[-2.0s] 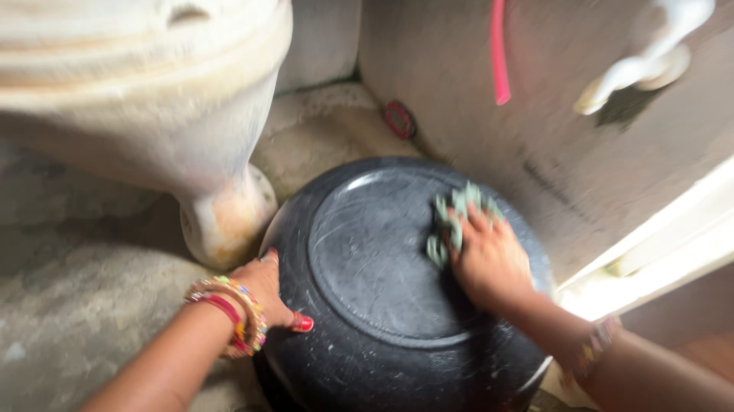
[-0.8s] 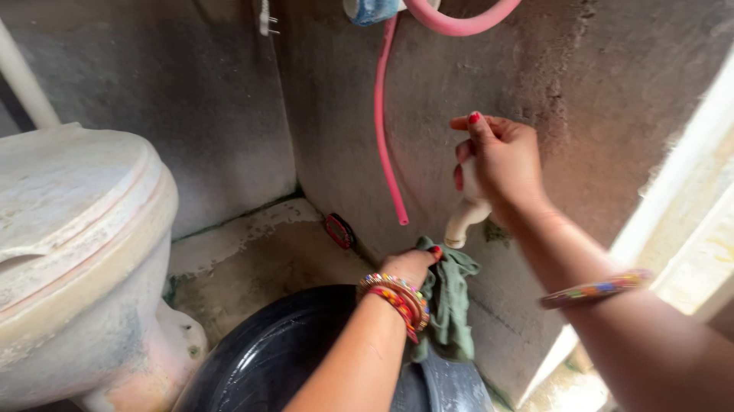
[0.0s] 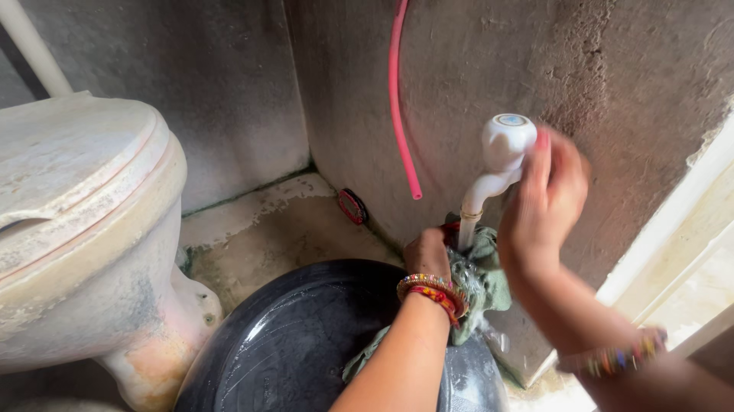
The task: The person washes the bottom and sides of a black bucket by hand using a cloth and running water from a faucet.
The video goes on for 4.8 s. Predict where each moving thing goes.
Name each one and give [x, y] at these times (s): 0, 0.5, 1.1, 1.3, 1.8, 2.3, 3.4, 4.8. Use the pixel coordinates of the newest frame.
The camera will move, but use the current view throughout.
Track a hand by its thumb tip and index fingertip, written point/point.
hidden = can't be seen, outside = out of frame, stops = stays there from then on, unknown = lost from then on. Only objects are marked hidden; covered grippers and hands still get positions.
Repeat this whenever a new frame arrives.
green cloth: [476, 280] [462, 252] [460, 274] [443, 239] [470, 273] [452, 256] [446, 260] [462, 264]
left hand: [441, 229]/[451, 233] [447, 240]/[445, 252] [439, 230]/[459, 245] [441, 238]/[451, 254] [460, 245]/[459, 253] [433, 236]/[430, 241] [422, 231]/[436, 242] [440, 241]/[435, 258]
right hand: [542, 139]/[534, 134] [467, 234]/[446, 234] [451, 242]/[431, 251] [452, 230]/[435, 239] [460, 246]/[442, 254] [445, 249]/[427, 255] [454, 246]/[442, 251] [458, 245]/[443, 252]

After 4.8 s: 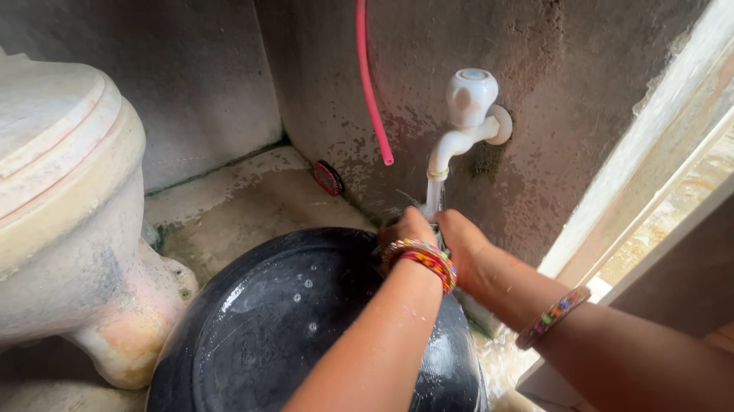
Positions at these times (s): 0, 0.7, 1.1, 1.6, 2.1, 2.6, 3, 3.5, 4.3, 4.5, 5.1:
green cloth: [436, 235] [435, 246] [434, 252] [447, 275] [439, 225] [431, 230] [446, 254] [470, 233] [443, 244] [422, 220] [446, 213]
left hand: [413, 212]/[410, 230] [425, 185]/[421, 196] [407, 229]/[406, 231] [417, 215]/[428, 232] [433, 220]/[419, 214] [432, 233]/[434, 242] [450, 218]/[446, 230] [501, 247]/[500, 234] [411, 220]/[408, 221] [427, 211]/[396, 200] [457, 221]/[427, 204]
right hand: [432, 216]/[417, 224] [411, 210]/[417, 206] [424, 225]/[421, 235] [420, 242]/[427, 233] [455, 217]/[421, 227] [426, 209]/[411, 229] [437, 214]/[419, 227] [433, 235]/[418, 253] [436, 219]/[431, 227] [433, 213]/[434, 225] [434, 212]/[434, 215]

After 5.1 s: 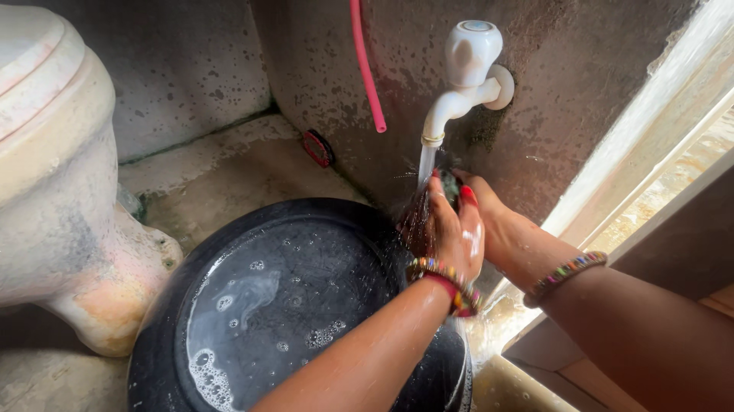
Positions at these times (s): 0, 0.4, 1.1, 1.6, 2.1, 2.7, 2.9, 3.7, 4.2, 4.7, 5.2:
green cloth: [450, 189] [441, 192] [446, 225] [445, 235] [443, 246] [419, 274] [406, 230] [430, 223] [441, 289] [439, 249] [421, 329]
left hand: [461, 196]/[430, 178] [432, 188]/[424, 192] [447, 177]/[446, 185] [428, 182]/[420, 196] [436, 239]/[410, 207] [382, 301]/[347, 261] [381, 297]/[347, 255] [382, 298]/[351, 255] [379, 293]/[349, 250] [378, 278]/[347, 243] [322, 367]/[345, 308]
right hand: [437, 187]/[436, 191] [434, 180]/[415, 183] [428, 188]/[406, 212] [434, 180]/[416, 195] [433, 210]/[424, 235] [399, 310]/[420, 258] [401, 231]/[423, 210] [412, 235]/[426, 219] [415, 317]/[438, 289] [418, 266]/[453, 242] [392, 326]/[407, 270]

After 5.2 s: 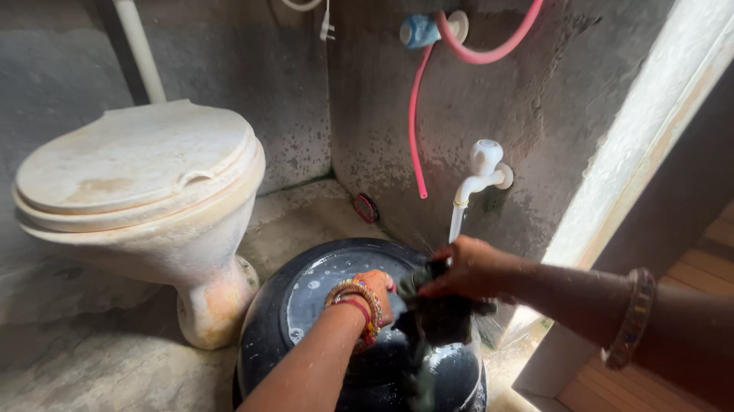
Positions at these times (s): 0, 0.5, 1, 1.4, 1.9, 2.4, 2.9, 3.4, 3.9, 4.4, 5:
green cloth: [442, 300] [432, 270] [404, 248] [425, 260] [419, 278] [406, 246] [428, 294] [434, 300] [439, 305] [442, 302] [436, 261]
white faucet knob: [486, 156] [486, 156] [486, 156] [486, 156] [486, 156] [486, 156] [486, 156] [509, 138] [482, 143] [487, 131] hidden
left hand: [378, 320]/[390, 291] [377, 331]/[348, 303] [368, 323]/[346, 292] [366, 320]/[346, 292] [367, 318]/[345, 290] [366, 320]/[342, 289] [392, 275]/[378, 264] [506, 109]/[496, 119] [497, 128]/[492, 140] [497, 109]/[490, 130] [414, 294]/[401, 267]
right hand: [425, 292]/[432, 266] [442, 248]/[470, 234] [409, 247]/[411, 234] [419, 273]/[429, 249] [412, 296]/[413, 269] [413, 251]/[419, 230] [431, 291]/[417, 274] [436, 243]/[435, 242] [436, 276]/[429, 270] [434, 268]/[441, 263] [426, 284]/[430, 265]

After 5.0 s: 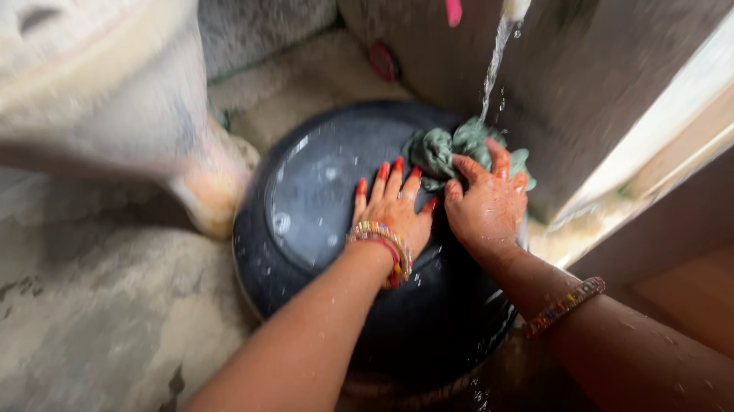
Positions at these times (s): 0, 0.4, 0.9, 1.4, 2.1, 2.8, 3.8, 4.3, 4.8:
green cloth: [461, 154] [435, 127] [464, 164] [429, 115] [452, 146] [447, 173] [446, 205] [464, 206] [469, 167]
left hand: [429, 203]/[411, 167] [428, 202]/[407, 161] [422, 198]/[407, 166] [422, 197]/[407, 157] [417, 207]/[407, 169] [390, 319]/[373, 203] [389, 277]/[377, 210] [322, 150]/[282, 131] [285, 163]/[261, 148]
right hand: [447, 187]/[453, 160] [436, 146]/[439, 120] [442, 205]/[442, 167] [431, 123]/[434, 101] [423, 176]/[443, 171] [424, 205]/[424, 172] [423, 227]/[449, 188] [432, 223]/[498, 193] [449, 191]/[491, 151]

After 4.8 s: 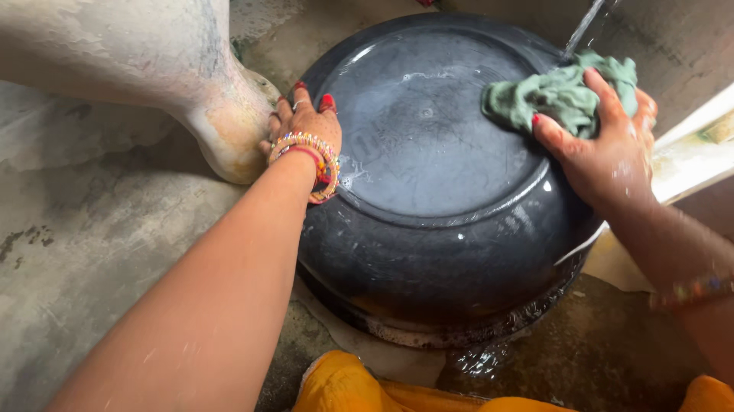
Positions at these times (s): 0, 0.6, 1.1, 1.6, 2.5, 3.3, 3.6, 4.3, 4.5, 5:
green cloth: [562, 97] [550, 98] [502, 57] [527, 148] [525, 174] [530, 161] [520, 88] [602, 171] [564, 169] [573, 61]
left hand: [328, 102]/[296, 86] [361, 138]/[334, 107] [402, 148]/[384, 105] [403, 146]/[384, 102] [402, 143]/[384, 101] [402, 148]/[384, 104] [401, 146]/[383, 104] [403, 140]/[385, 99] stops
right hand: [536, 129]/[590, 77] [527, 147]/[543, 104] [502, 77]/[500, 36] [503, 188]/[513, 143] [483, 222]/[504, 179] [502, 205]/[514, 157] [509, 113]/[516, 76] [590, 206]/[595, 205] [537, 199]/[575, 162] [586, 67]/[562, 87]

